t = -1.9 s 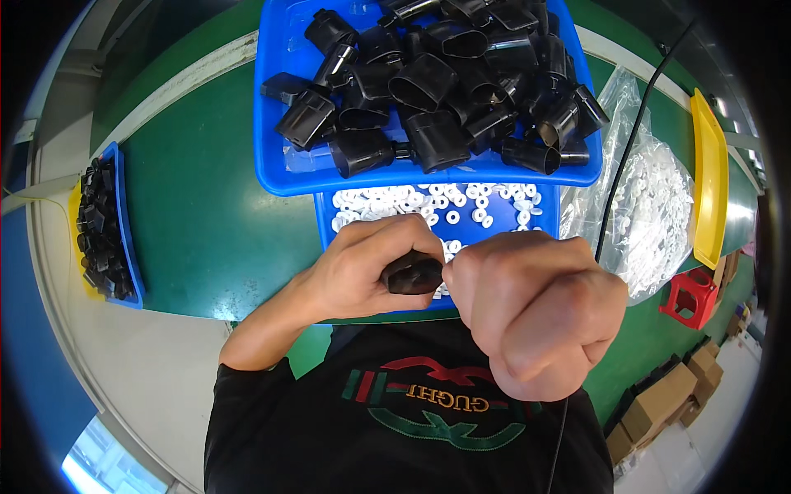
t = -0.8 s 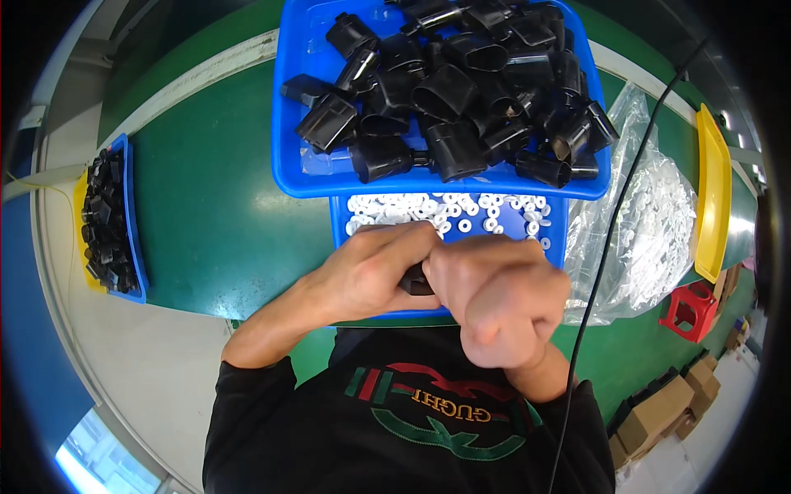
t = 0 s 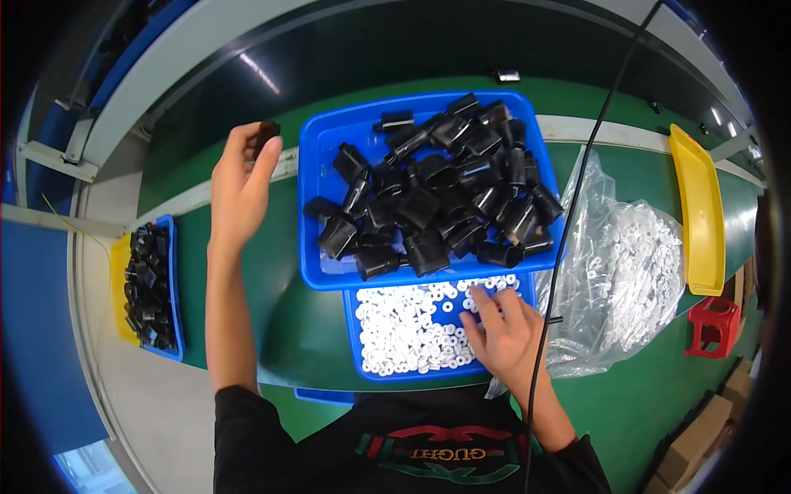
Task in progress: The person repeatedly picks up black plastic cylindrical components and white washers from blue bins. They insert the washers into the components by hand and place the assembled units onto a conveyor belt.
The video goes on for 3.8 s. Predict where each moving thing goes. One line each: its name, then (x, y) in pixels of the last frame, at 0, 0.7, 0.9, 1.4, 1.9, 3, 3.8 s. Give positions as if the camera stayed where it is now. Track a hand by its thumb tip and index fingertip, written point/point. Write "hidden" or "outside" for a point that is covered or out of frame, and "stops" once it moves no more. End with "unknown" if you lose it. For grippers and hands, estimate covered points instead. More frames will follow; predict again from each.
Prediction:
black plastic component: (265, 135) (329, 95) (329, 95) (329, 95) (329, 95) hidden hidden
black plastic component: (320, 209) (320, 209) (324, 209) (301, 219) (415, 326) (436, 322) (410, 352)
black plastic component: (336, 236) (336, 236) (336, 236) (328, 218) (324, 213) stops
thin black rod tool: (554, 320) (549, 319) (550, 319) (552, 320) (512, 355) (473, 371) (529, 358)
white washer: hidden hidden hidden hidden (488, 317) (439, 330) hidden
left hand: (277, 139)/(269, 130) (322, 177)/(333, 139) (311, 232)/(335, 195) (303, 236)/(303, 201) (408, 346)/(426, 303) (437, 340)/(436, 311) (430, 347)/(409, 317)
right hand: (472, 314)/(478, 292) (472, 327)/(476, 314) (472, 326)/(471, 308) (477, 319)/(474, 305) (493, 333)/(486, 316) (453, 341)/(438, 320) (501, 334)/(499, 323)

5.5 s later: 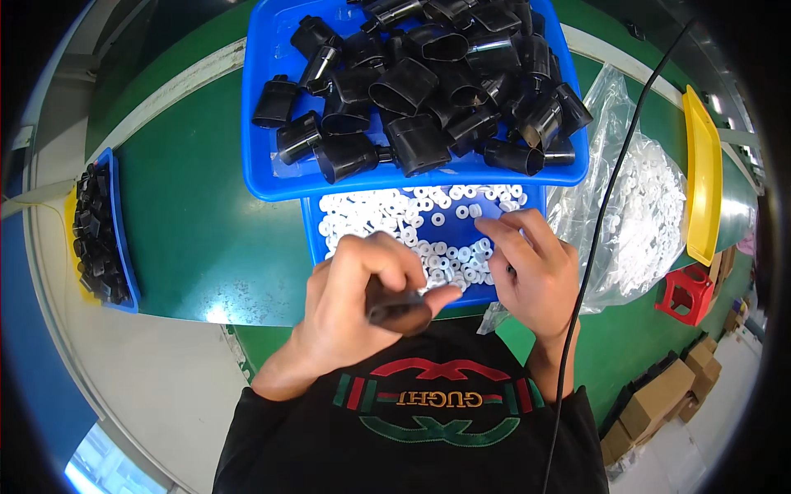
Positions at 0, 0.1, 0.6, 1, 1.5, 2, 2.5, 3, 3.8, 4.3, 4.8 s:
black plastic component: (398, 309) (409, 290) (437, 282) (446, 298) (412, 279) (414, 270) (407, 272) (397, 266) (392, 262) (328, 263) (298, 241)
thin black rod tool: hidden hidden (505, 326) (520, 341) (533, 261) (447, 271) (419, 270) (423, 266) (490, 274) (534, 279) (547, 241)
left hand: (447, 299)/(394, 273) (450, 296)/(409, 253) (417, 320)/(382, 219) (414, 320)/(407, 233) (422, 293)/(429, 255) (431, 278)/(435, 246) (433, 281)/(429, 244) (428, 273)/(421, 239) (429, 270)/(421, 237) (371, 242)/(360, 238) (354, 243)/(323, 213)
right hand: (492, 253)/(482, 229) (470, 293)/(471, 263) (445, 300)/(455, 258) (450, 321)/(458, 275) (535, 271)/(527, 253) (475, 379)/(515, 366) (449, 345)/(489, 351) (462, 370)/(502, 370) (426, 319)/(452, 341) (620, 457)/(587, 450) (500, 250)/(489, 231)

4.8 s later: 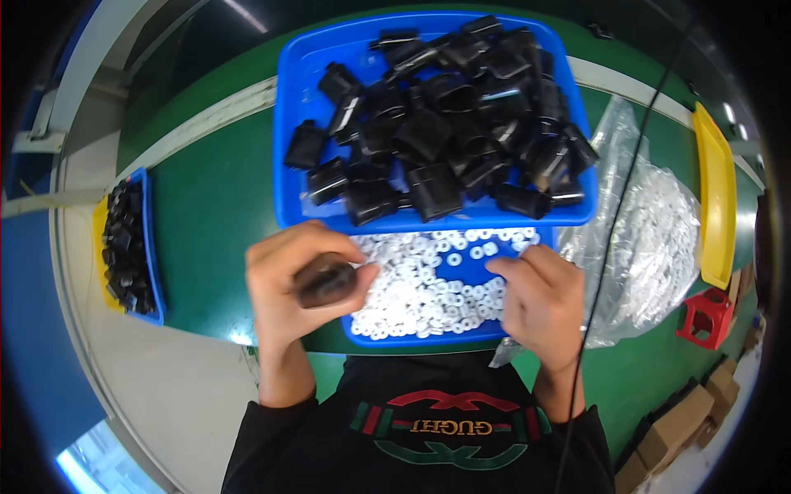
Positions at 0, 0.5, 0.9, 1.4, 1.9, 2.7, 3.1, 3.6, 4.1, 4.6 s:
black plastic component: (325, 280) (230, 37) (279, 31) outside stops
black plastic component: (305, 146) (305, 146) (305, 146) (305, 132) (287, 142) (390, 296) (389, 314) (434, 313) (424, 328) (411, 305)
thin black rod tool: (553, 280) (563, 265) (559, 259) (565, 263) (568, 263) (493, 366) (469, 352) (492, 351) (487, 364) (483, 326)
left hand: (375, 280)/(348, 253) (254, 65)/(236, 51) (297, 44)/(277, 30) (309, 134)/(317, 100) (300, 170)/(298, 115) (400, 372)/(399, 280) (380, 388)/(381, 290) (350, 266)/(328, 245) (431, 331)/(448, 280) (429, 300)/(421, 292)
right hand: (512, 287)/(501, 270) (478, 262)/(482, 252) (478, 262)/(483, 258) (481, 263)/(483, 259) (481, 264)/(482, 255) (430, 337)/(424, 319) (406, 338)/(404, 290) (450, 328)/(446, 291) (441, 337)/(431, 303) (608, 406)/(601, 417)

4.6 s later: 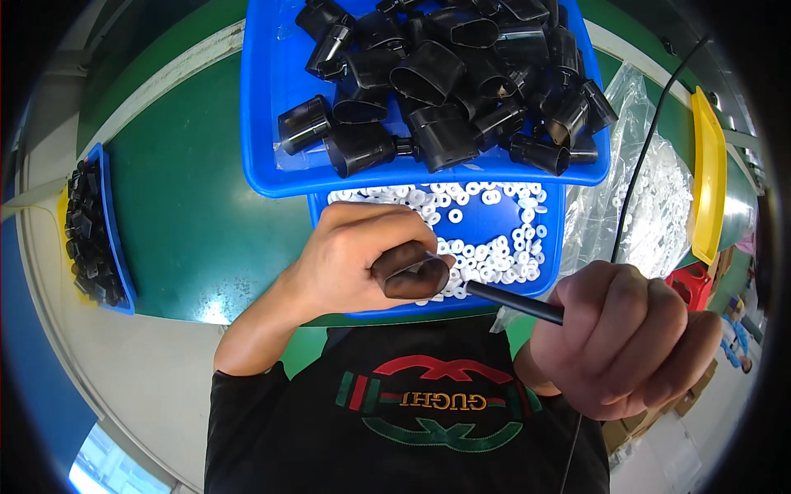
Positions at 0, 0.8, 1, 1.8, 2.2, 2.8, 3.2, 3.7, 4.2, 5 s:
black plastic component: (410, 272) (424, 268) (424, 268) (288, 242) outside outside stops
black plastic component: hidden hidden hidden hidden hidden hidden hidden (342, 20) (325, 38) (427, 261)
thin black rod tool: (519, 303) (420, 273) (415, 273) (536, 262) (555, 260) (550, 258) (558, 260) (558, 260) (560, 259) (528, 313)
left hand: (428, 264)/(421, 256) (431, 281)/(430, 244) (432, 280)/(428, 246) (336, 267)/(329, 222) (207, 25)/(187, 23) (254, 4)/outside (405, 132)/(435, 76) (354, 78)/(351, 51) (322, 59)/outside (411, 284)/(428, 234)
right hand: (666, 394)/(646, 401) (448, 396)/(501, 385) (444, 384)/(501, 376) (483, 265)/(478, 245) (462, 244)/(458, 221) (455, 244)/(463, 232) (460, 247)/(466, 232) (460, 243)/(466, 231) (463, 241)/(469, 230) (459, 296)/(484, 271)

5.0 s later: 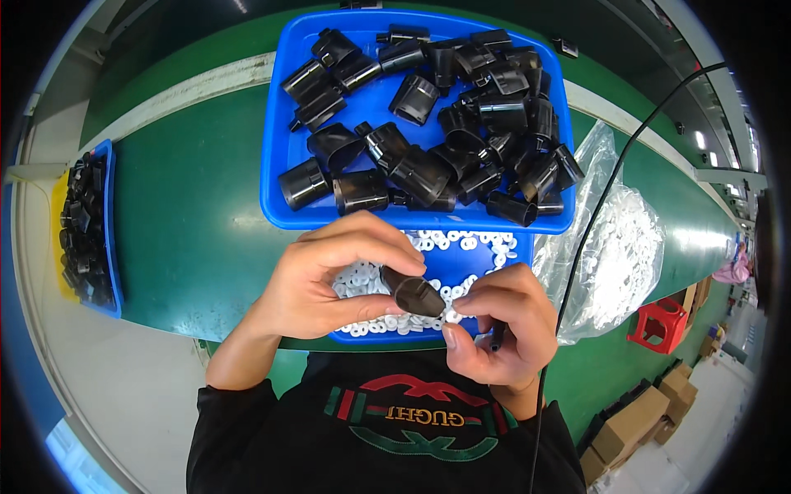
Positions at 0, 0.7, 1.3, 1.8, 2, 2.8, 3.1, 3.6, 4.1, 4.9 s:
black plastic component: (413, 291) (416, 284) (440, 287) (428, 290) (409, 294) (399, 301) (401, 302) (389, 304) (322, 273) (249, 30)
thin black rod tool: (497, 336) (470, 330) (482, 331) (476, 335) (490, 332) (427, 300) (422, 300) (417, 309) (521, 277) (509, 278)
white washer: (452, 314) hidden hidden hidden (405, 288) hidden hidden hidden hidden hidden
left hand: (398, 311)/(416, 269) (407, 304)/(404, 266) (403, 320)/(421, 258) (407, 310)/(432, 250) (404, 312)/(428, 252) (417, 314)/(410, 274) (422, 332)/(404, 277) (409, 316)/(392, 279) (338, 322)/(319, 237) (252, 34)/(242, 16)
right hand: (438, 322)/(460, 301) (404, 314)/(429, 268) (425, 319)/(453, 256) (425, 320)/(434, 257) (454, 314)/(455, 264) (442, 355)/(481, 378) (438, 368)/(471, 380) (452, 378)/(477, 381) (448, 308)/(443, 297) (421, 288)/(428, 279)

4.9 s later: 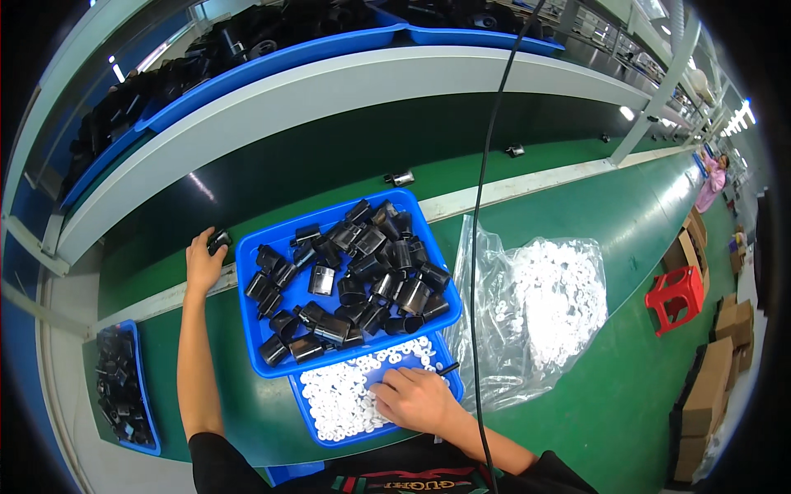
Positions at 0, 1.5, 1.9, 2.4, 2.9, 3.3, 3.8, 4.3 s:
black plastic component: (284, 324) (337, 407) (332, 420) (352, 416) (364, 416) (354, 394) (348, 410) (358, 409)
thin black rod tool: (447, 369) hidden hidden (372, 376) (385, 391) (396, 401) (372, 401) (345, 400)
white washer: hidden (362, 414) (356, 414) (349, 414) (356, 412) (356, 392) (351, 407) hidden
left hand: (220, 245)/(209, 231) (356, 448)/(337, 398) (340, 470)/(324, 405) (269, 459)/(320, 378) (284, 426)/(316, 380) (338, 409)/(343, 371) (361, 419)/(356, 389) (368, 411)/(356, 397)
right hand: (381, 400)/(382, 392) (364, 420)/(359, 401) (349, 444)/(327, 413) (360, 426)/(345, 401) (372, 421)/(356, 395) (368, 405)/(352, 379) (364, 409)/(340, 389) (382, 431)/(395, 438)

